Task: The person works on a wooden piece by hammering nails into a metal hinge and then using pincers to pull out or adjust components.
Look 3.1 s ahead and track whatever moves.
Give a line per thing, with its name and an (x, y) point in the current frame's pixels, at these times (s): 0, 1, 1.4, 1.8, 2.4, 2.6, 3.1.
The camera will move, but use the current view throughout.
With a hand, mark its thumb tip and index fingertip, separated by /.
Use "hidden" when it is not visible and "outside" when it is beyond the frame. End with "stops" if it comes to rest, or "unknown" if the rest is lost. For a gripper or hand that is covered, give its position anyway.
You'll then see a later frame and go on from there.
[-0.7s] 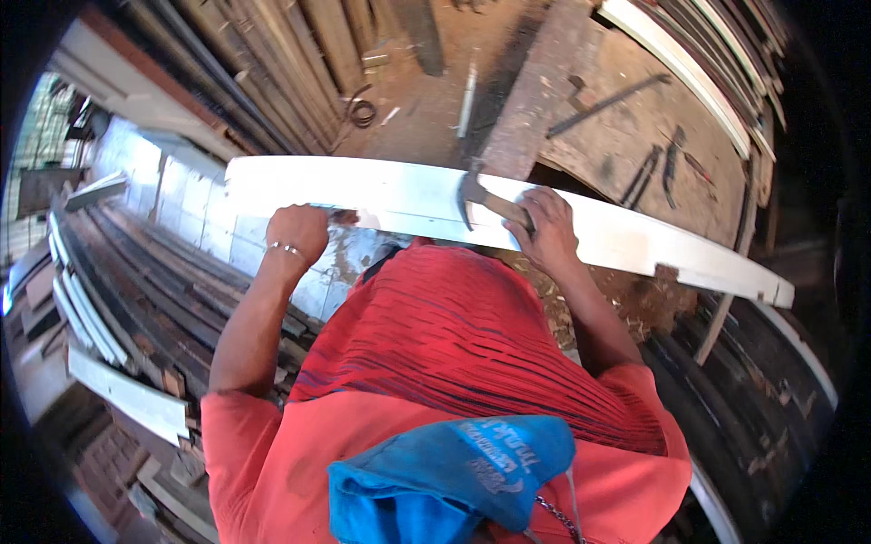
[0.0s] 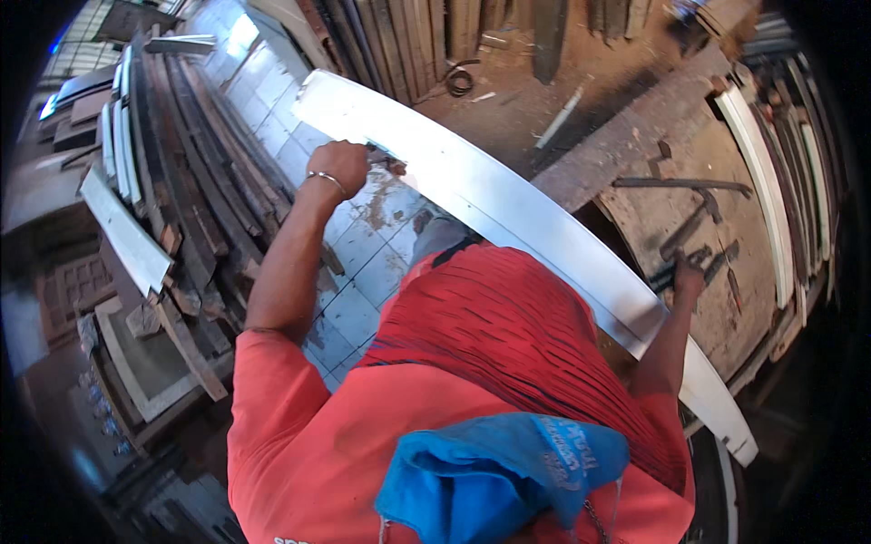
black-handled pincers: (671, 273) (706, 219) (532, 133) (402, 131) (375, 115) (369, 113) (359, 112)
thin metal rod tool: (373, 151) (375, 108) (340, 71) (343, 92) (404, 110) (402, 108) (393, 114)
left hand: (366, 164)/(352, 167) (385, 119)/(390, 111) (329, 111)/(342, 89) (351, 128)/(348, 99) (405, 139)/(412, 122) (401, 136)/(408, 121) (397, 143)/(402, 128)
right hand: (678, 247)/(690, 267) (707, 241)/(716, 224) (591, 135)/(602, 122) (457, 63)/(459, 57) (434, 44)/(407, 53) (430, 44)/(398, 54) (422, 46)/(387, 61)

